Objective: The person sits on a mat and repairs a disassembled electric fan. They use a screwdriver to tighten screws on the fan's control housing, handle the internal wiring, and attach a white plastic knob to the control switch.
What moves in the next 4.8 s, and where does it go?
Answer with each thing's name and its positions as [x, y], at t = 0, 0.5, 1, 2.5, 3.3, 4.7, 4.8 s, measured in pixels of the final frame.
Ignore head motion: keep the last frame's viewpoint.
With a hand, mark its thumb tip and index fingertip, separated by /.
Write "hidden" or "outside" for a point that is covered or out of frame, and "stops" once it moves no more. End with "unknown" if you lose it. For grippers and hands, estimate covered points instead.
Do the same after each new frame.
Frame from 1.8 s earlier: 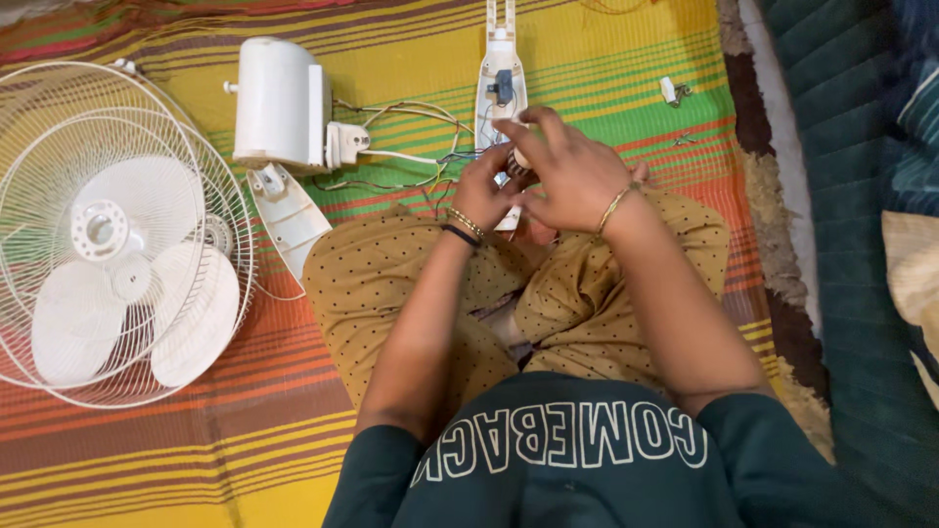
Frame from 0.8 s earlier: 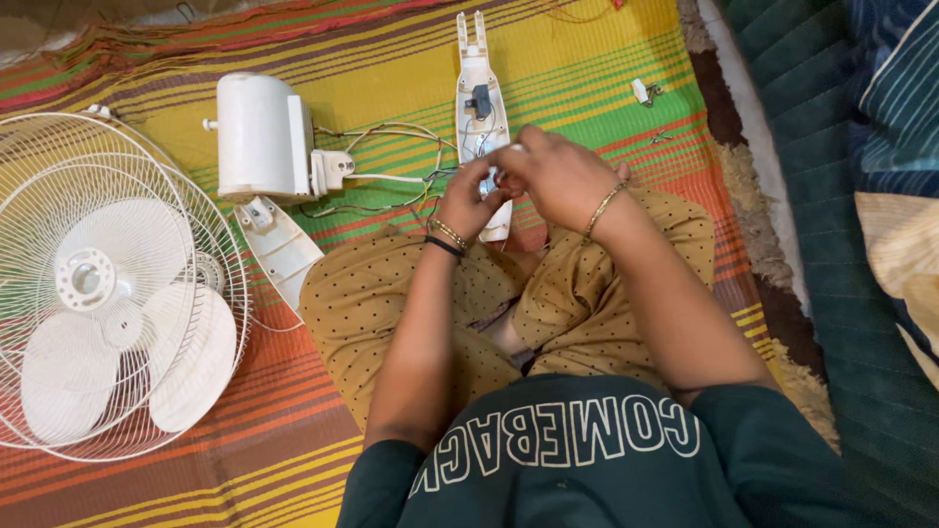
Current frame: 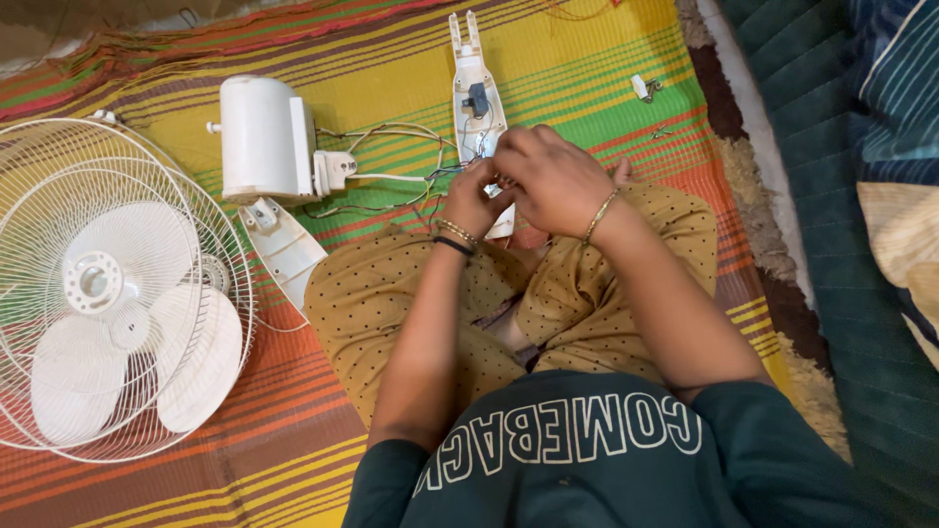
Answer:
flag-patterned screwdriver: hidden hidden [525, 179] [550, 140] [530, 150] [492, 172] [496, 177]
white fan control housing with switch: [478, 126] [482, 127] [483, 128] [479, 144] [483, 147] [475, 142] [475, 142]
left hand: [515, 191]/[508, 169] [507, 202]/[506, 171] [525, 191]/[523, 167] [495, 211]/[479, 226] [490, 218]/[468, 223] [490, 196]/[485, 167] [490, 195]/[491, 161]
right hand: [507, 193]/[498, 166] [535, 196]/[509, 192] [517, 185]/[507, 162] [564, 113]/[568, 108] [519, 112]/[538, 109] [477, 193]/[494, 155] [493, 203]/[496, 171]

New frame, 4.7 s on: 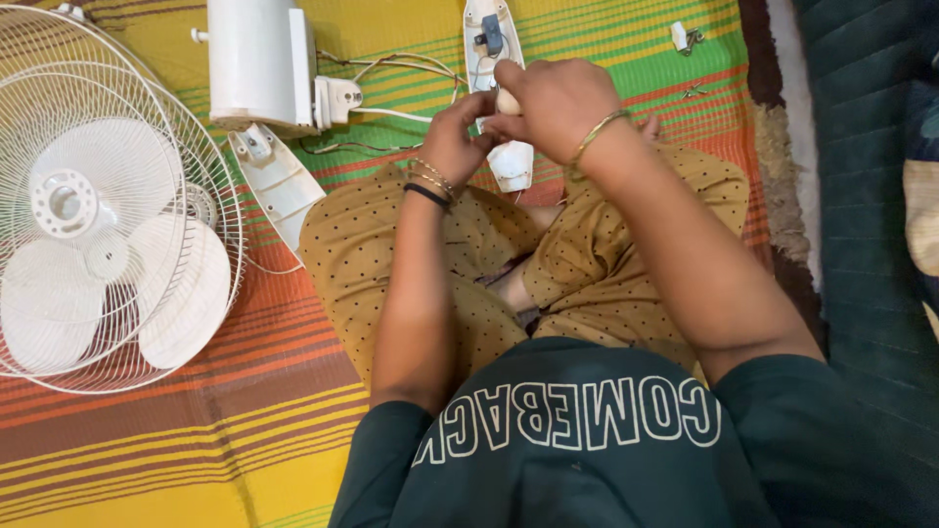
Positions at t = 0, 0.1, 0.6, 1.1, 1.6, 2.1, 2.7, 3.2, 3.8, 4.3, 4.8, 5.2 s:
flag-patterned screwdriver: [506, 106] [511, 111] [507, 108] [518, 108] [520, 104] [523, 99] [526, 101] [518, 115] [486, 103] [460, 93] [427, 95] [425, 98]
white fan control housing with switch: [491, 70] [491, 70] [493, 58] [494, 57] [505, 55] [505, 55] [505, 55] [505, 55] [510, 54] [500, 68] stops
left hand: [500, 135]/[498, 101] [501, 133]/[506, 93] [522, 110]/[503, 97] [519, 117]/[505, 109] [518, 139]/[514, 110] [522, 135]/[517, 111] [514, 131]/[520, 95] [532, 143]/[528, 98] [526, 139]/[522, 99] [504, 103]/[474, 80] [470, 93]/[439, 76] [465, 94]/[432, 77]
right hand: [489, 126]/[512, 85] [506, 139]/[512, 103] [498, 90]/[534, 76] [515, 128]/[534, 63] [518, 173]/[505, 133] [536, 131]/[520, 117] [551, 132]/[522, 125] [546, 127]/[534, 103] [530, 149]/[502, 98] [523, 129]/[525, 118] [504, 137]/[510, 133] [507, 138]/[507, 139]

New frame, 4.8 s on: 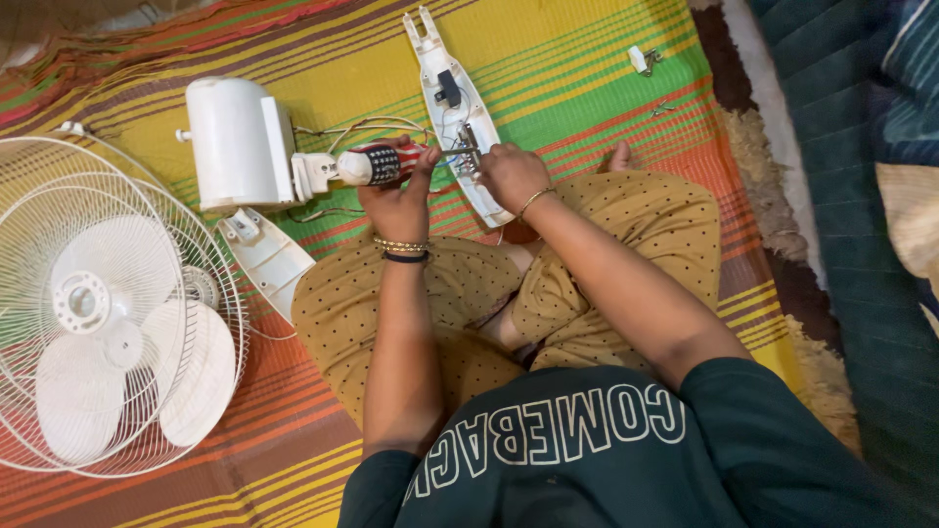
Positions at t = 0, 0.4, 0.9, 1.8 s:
right hand: [482, 179]/[487, 174] [484, 180]/[484, 181] [483, 180]/[479, 175] [561, 56]/[568, 51]

